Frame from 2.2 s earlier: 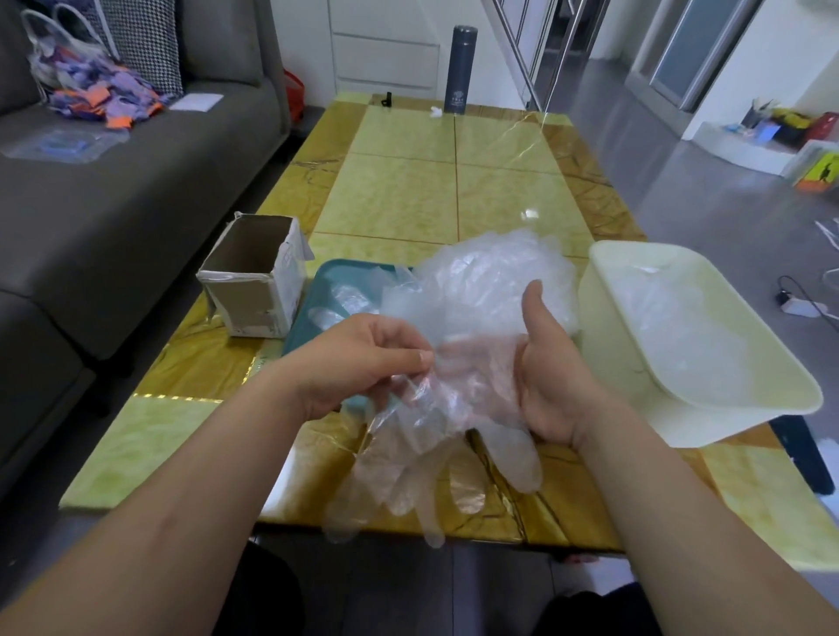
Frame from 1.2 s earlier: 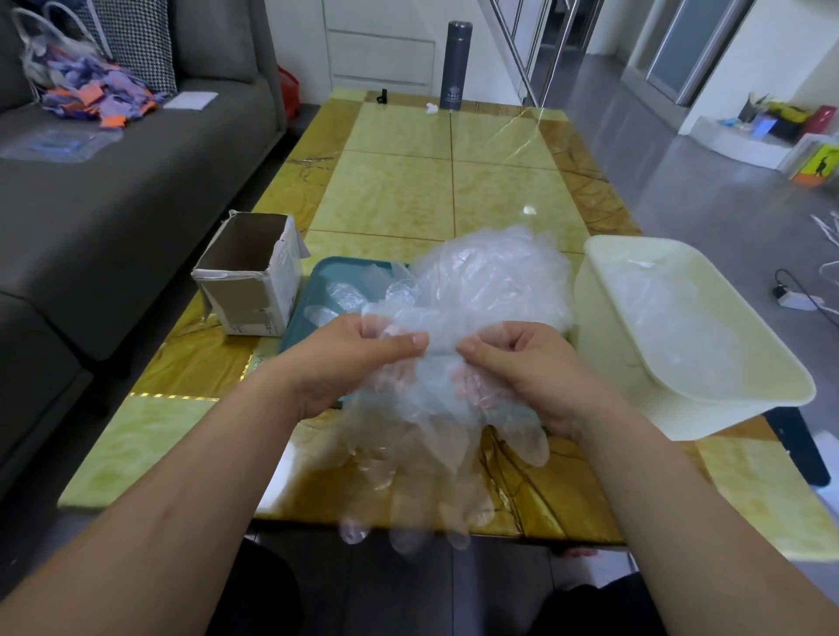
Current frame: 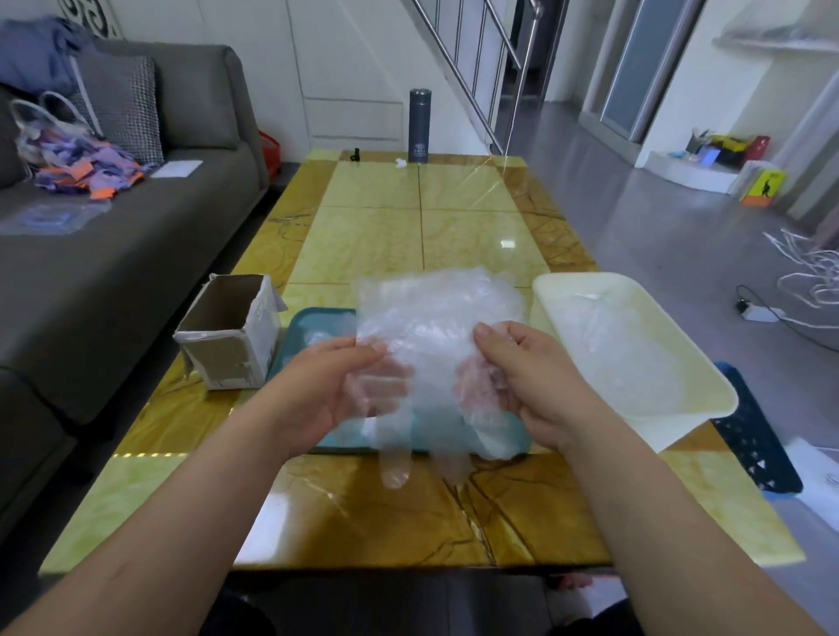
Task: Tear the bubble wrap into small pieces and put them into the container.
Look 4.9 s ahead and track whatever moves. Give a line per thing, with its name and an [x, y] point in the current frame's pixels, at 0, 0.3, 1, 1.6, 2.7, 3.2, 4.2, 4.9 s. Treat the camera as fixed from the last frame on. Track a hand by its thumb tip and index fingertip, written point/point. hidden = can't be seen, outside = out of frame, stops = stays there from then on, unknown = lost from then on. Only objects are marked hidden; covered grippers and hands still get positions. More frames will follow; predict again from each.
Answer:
clear plastic gloves: [430, 367] [524, 325] [633, 350] [615, 350] [623, 349] stops
clear plastic gloves: [321, 341] [321, 341] [321, 341] [321, 341] [362, 366] [386, 398] [393, 407] [432, 392]
left hand: [384, 347]/[393, 352] [489, 291]/[492, 293] [580, 325]/[573, 324] [505, 338]/[509, 336] [386, 403]/[384, 405] [361, 379]/[353, 391] [375, 356]/[376, 360] [380, 424]/[386, 425]
right hand: [470, 330]/[477, 350] [570, 266]/[575, 278] [638, 290]/[658, 251] [571, 351]/[580, 342] [436, 401]/[411, 359] [399, 392]/[401, 332] [412, 359]/[407, 366] [495, 331]/[486, 337]

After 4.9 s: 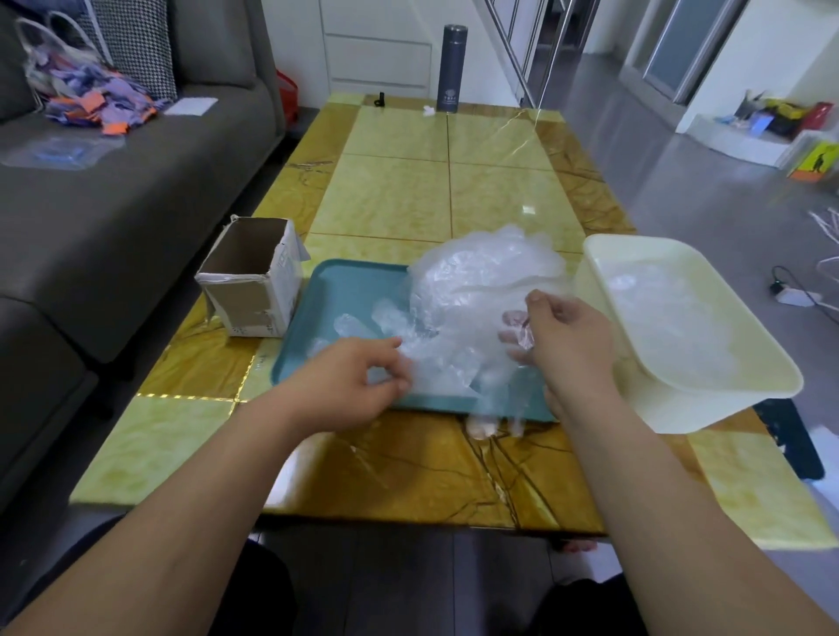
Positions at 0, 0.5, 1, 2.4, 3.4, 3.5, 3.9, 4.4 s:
clear plastic gloves: [459, 354] [437, 412] [446, 422] [417, 406] [437, 401] [437, 396] [427, 379] [545, 258]
left hand: [408, 383]/[413, 384] [420, 351]/[435, 343] [437, 367]/[450, 364] [398, 326]/[401, 335] [423, 374]/[440, 354] [417, 367]/[430, 355] [396, 342]/[406, 344] [543, 260]/[560, 254]
right hand: [535, 293]/[524, 300] [462, 325]/[458, 328] [454, 304]/[451, 349] [489, 283]/[437, 326] [464, 337]/[448, 335] [468, 339]/[450, 334] [467, 352]/[464, 367] [610, 230]/[605, 241]

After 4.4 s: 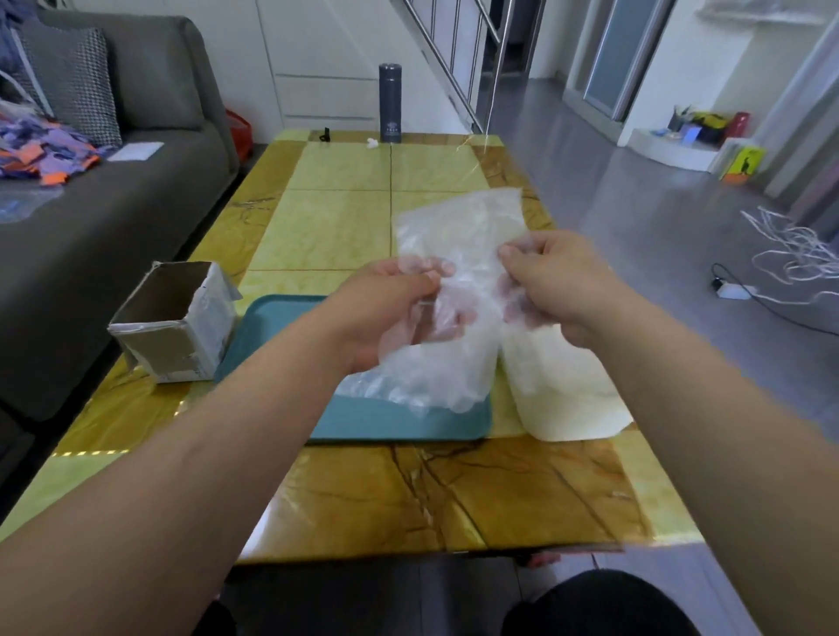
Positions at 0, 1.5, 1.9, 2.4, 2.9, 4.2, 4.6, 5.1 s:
clear plastic gloves: [452, 282] [578, 331] stops
clear plastic glove: hidden hidden [370, 366] [344, 345] [368, 359] [330, 406] [345, 409] [341, 416]
left hand: [441, 286]/[454, 279] [377, 385]/[368, 361] [360, 388]/[370, 386] [317, 331]/[323, 341] [353, 355]/[344, 360] [316, 354]/[334, 359] [326, 361]/[333, 368] [340, 369]/[325, 326]
right hand: [504, 252]/[499, 263] [466, 279]/[445, 260] [421, 352]/[403, 323] [394, 375]/[376, 323] [392, 350]/[388, 336] [368, 358]/[381, 357] [382, 329]/[368, 351] [369, 346]/[362, 357]

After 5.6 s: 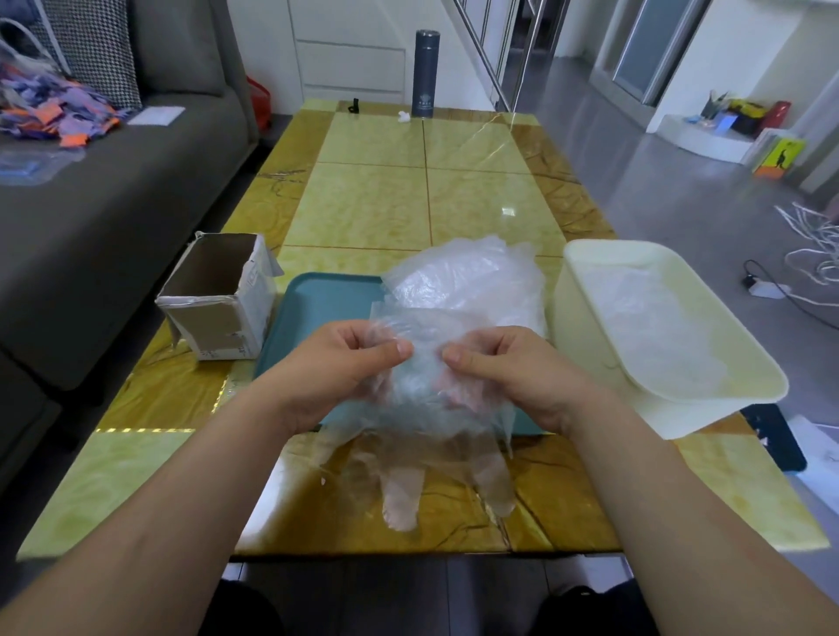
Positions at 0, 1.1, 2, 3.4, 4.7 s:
clear plastic glove: [430, 407] [453, 417] [462, 387] [658, 330] [658, 330]
clear plastic glove: hidden [401, 307] [372, 379] [357, 348] [330, 338]
left hand: [406, 349]/[397, 365] [353, 304]/[355, 326] [431, 334]/[404, 287] [638, 308]/[626, 304] [373, 382]/[361, 372]
right hand: [444, 358]/[440, 358] [485, 341]/[499, 369] [475, 326]/[472, 328] [671, 264]/[676, 256] [420, 359]/[402, 338]

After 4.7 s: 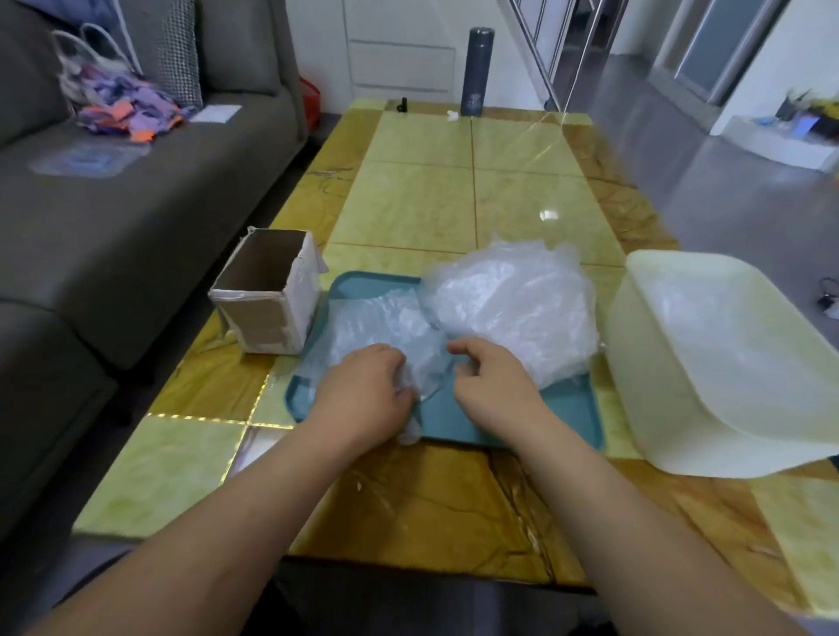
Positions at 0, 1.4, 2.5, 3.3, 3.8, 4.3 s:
clear plastic glove: [374, 341] [443, 423] [465, 406] [475, 392] [599, 384] [757, 294]
left hand: [413, 389]/[402, 376] [432, 364]/[415, 371] [427, 350]/[420, 368] [422, 401]/[433, 363] [540, 359]/[527, 355] [673, 285]/[686, 297]
right hand: [464, 368]/[445, 344] [474, 362]/[476, 363] [502, 326]/[501, 336] [506, 311]/[503, 313] [619, 307]/[621, 322] [710, 218]/[769, 231]

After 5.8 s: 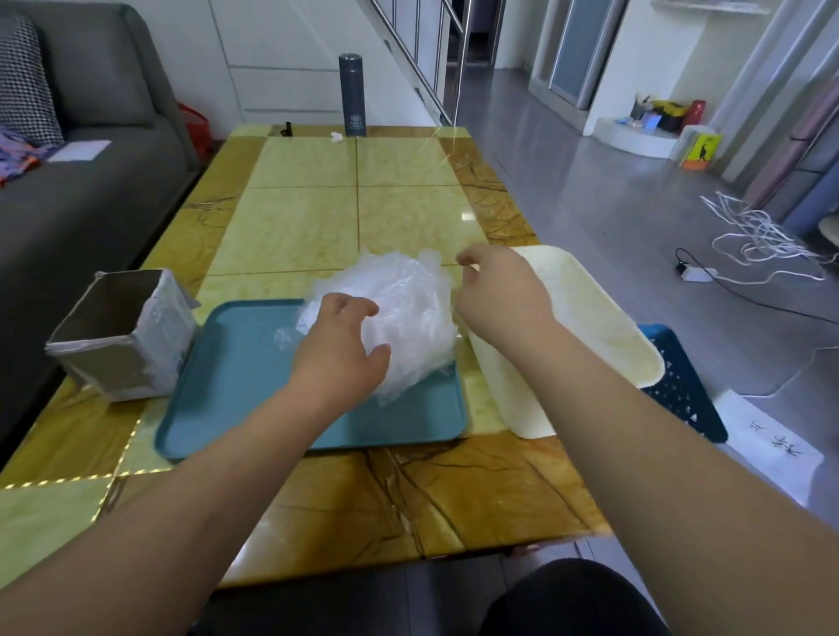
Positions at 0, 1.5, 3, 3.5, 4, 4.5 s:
clear plastic gloves: hidden [244, 351] [379, 419] [337, 394] [316, 446] [326, 454]
left hand: [386, 344]/[376, 312] [237, 340]/[265, 357] [321, 457]/[321, 426] [250, 372]/[257, 379] [275, 407]/[265, 415] [290, 380]/[289, 392]
right hand: [475, 276]/[460, 258] [290, 357]/[337, 289] [400, 350]/[421, 369] [403, 356]/[415, 375] [352, 376]/[345, 368] [356, 327]/[320, 392]

